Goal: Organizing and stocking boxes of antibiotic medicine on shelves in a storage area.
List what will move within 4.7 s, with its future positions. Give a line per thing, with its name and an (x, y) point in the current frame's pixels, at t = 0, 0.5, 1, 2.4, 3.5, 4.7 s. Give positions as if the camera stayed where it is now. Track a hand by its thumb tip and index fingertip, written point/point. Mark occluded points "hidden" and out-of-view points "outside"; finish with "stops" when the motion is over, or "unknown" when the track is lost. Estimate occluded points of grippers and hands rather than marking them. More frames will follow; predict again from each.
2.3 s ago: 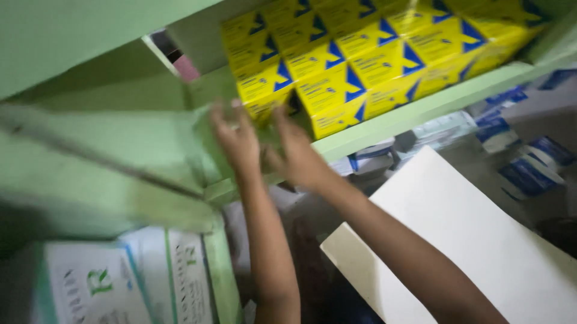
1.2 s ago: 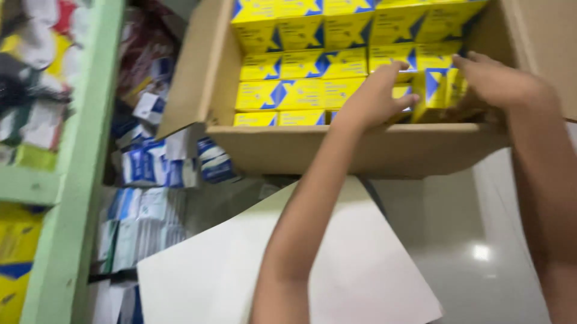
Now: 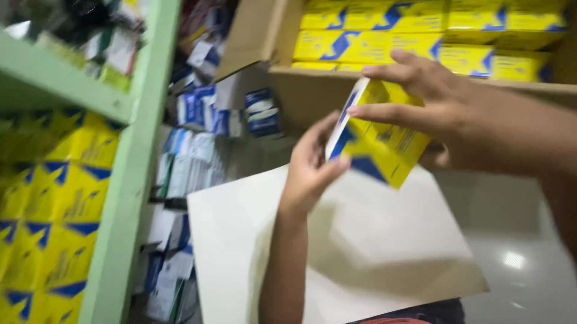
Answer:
yellow and blue amoxicillin box: (379, 133) (299, 199) (311, 211) (292, 220) (287, 213) (321, 211)
folded white paper leaflet: hidden hidden hidden hidden (290, 199) (324, 220)
left hand: (347, 160)/(339, 115) (297, 243)/(283, 204) (287, 236)/(290, 209) (284, 249)/(252, 214) (265, 239)/(245, 215) (331, 240)/(275, 197)
right hand: (419, 159)/(359, 107) (324, 204)/(308, 152) (333, 240)/(296, 187) (322, 219)/(308, 175) (355, 161)/(347, 148) (343, 221)/(331, 140)

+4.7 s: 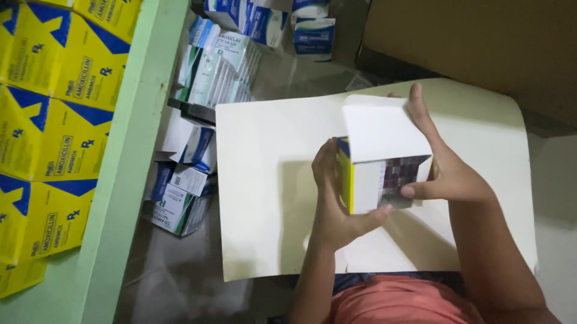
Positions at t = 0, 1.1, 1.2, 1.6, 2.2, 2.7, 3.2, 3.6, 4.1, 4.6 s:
yellow and blue amoxicillin box: (380, 171) (377, 158) (373, 161) (362, 168) (363, 169) (365, 169) (365, 170) (360, 167) (355, 164) (353, 162)
folded white paper leaflet: (380, 181) (360, 166) (355, 166) (348, 172) (349, 175) (348, 177) (348, 177) (345, 174) (341, 168) (329, 167)
left hand: (383, 204)/(328, 141) (332, 180)/(330, 141) (340, 182)/(327, 138) (368, 200)/(317, 142) (368, 201)/(317, 147) (370, 204)/(318, 151) (370, 204)/(319, 153) (367, 202)/(317, 152) (360, 188)/(314, 140) (344, 179)/(303, 145)
right hand: (405, 188)/(418, 91) (421, 151)/(402, 120) (413, 161)/(399, 122) (403, 170)/(393, 130) (400, 174)/(398, 129) (393, 177)/(396, 129) (385, 177)/(396, 128) (374, 179)/(391, 127) (369, 171)/(385, 124) (362, 169)/(379, 125)

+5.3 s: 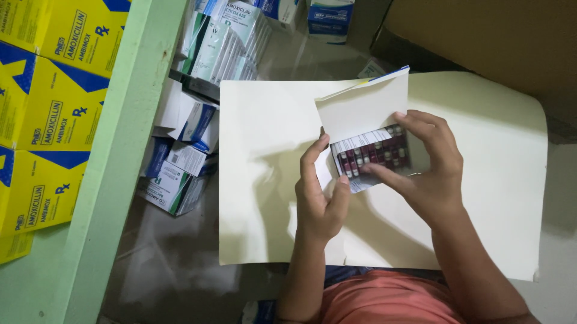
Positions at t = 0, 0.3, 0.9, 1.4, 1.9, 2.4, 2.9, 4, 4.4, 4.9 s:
yellow and blue amoxicillin box: (369, 156) (371, 155) (369, 154) (368, 155) (361, 146) (359, 146) (359, 144) (365, 144) (371, 151) (373, 169)
folded white paper leaflet: (359, 141) (360, 141) (359, 138) (356, 139) (364, 130) (360, 154) (360, 155) (357, 156) (356, 159) (358, 167)
left hand: (341, 178)/(321, 139) (343, 177)/(324, 138) (346, 181)/(325, 137) (357, 191)/(330, 141) (366, 177)/(338, 138) (366, 181)/(343, 135) (365, 185)/(336, 137) (364, 183)/(337, 134) (364, 191)/(314, 139) (361, 195)/(336, 149)
right hand: (367, 166)/(396, 117) (364, 164)/(394, 115) (356, 166)/(387, 111) (359, 167)/(377, 117) (353, 170)/(356, 138) (372, 149)/(362, 131) (375, 153)/(380, 134) (367, 163)/(356, 139) (433, 142)/(441, 99) (401, 160)/(401, 117)

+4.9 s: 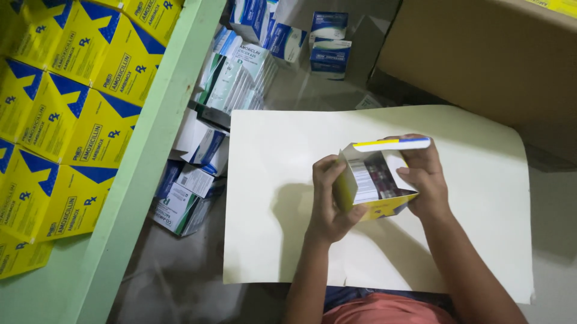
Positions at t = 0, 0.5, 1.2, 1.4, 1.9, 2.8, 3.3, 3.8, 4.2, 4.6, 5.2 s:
yellow and blue amoxicillin box: (377, 183) (379, 185) (370, 192) (369, 191) (366, 187) (363, 185) (343, 184) (180, 250) (57, 320) (50, 308) (70, 275)
left hand: (365, 207)/(342, 163) (371, 218)/(365, 177) (351, 195)/(347, 169) (350, 194)/(333, 158) (345, 189)/(344, 169) (349, 198)/(354, 190) (323, 195)/(326, 188) (164, 310)/(136, 253) outside outside/(44, 320) (100, 292)/(51, 293)
right hand: (403, 175)/(404, 135) (394, 150)/(384, 134) (396, 172)/(389, 145) (397, 180)/(393, 158) (388, 186)/(395, 177) (400, 184)/(392, 192) (355, 200)/(366, 141) (222, 266)/(195, 202) (115, 302)/(79, 271) (101, 295)/(44, 279) (102, 266)/(60, 265)

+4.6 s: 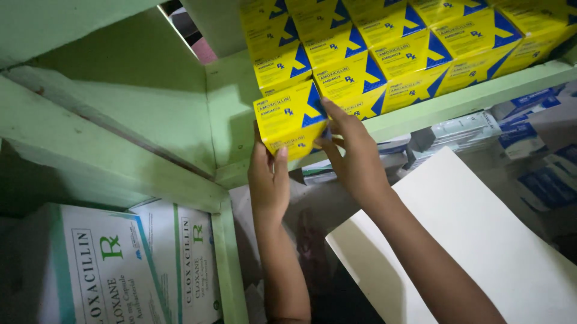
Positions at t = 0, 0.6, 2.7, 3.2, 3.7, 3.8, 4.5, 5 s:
yellow and blue amoxicillin box: hidden hidden hidden outside (495, 281) (499, 274) (513, 275) (506, 275)
left hand: (282, 148)/(268, 124) (291, 141)/(276, 115) outside outside (462, 272)/(477, 246) (464, 267)/(480, 240) (489, 269)/(489, 223) (493, 282)/(493, 227)
right hand: (318, 142)/(324, 103) (322, 129)/(319, 106) unknown

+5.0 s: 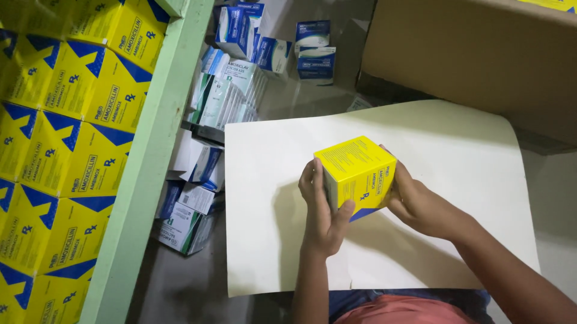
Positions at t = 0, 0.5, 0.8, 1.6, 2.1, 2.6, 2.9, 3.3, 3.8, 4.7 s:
yellow and blue amoxicillin box: (355, 178) (341, 182) (341, 184) (347, 181) (332, 182) (348, 174) (359, 178) (364, 175) stops
left hand: (349, 201)/(313, 161) (322, 199)/(300, 159) (321, 201)/(303, 161) (330, 199)/(302, 162) (309, 197)/(294, 159) (319, 195)/(302, 169) (331, 192)/(309, 176) (360, 193)/(330, 162) (310, 186)/(328, 161) (357, 213)/(325, 148)
right hand: (386, 195)/(378, 152) (378, 197)/(370, 146) (385, 200)/(374, 145) (392, 194)/(379, 146) (414, 183)/(396, 149) (407, 136)/(406, 113) (399, 150)/(364, 150) (415, 147)/(391, 125) (375, 188)/(390, 120) (410, 163)/(396, 133)

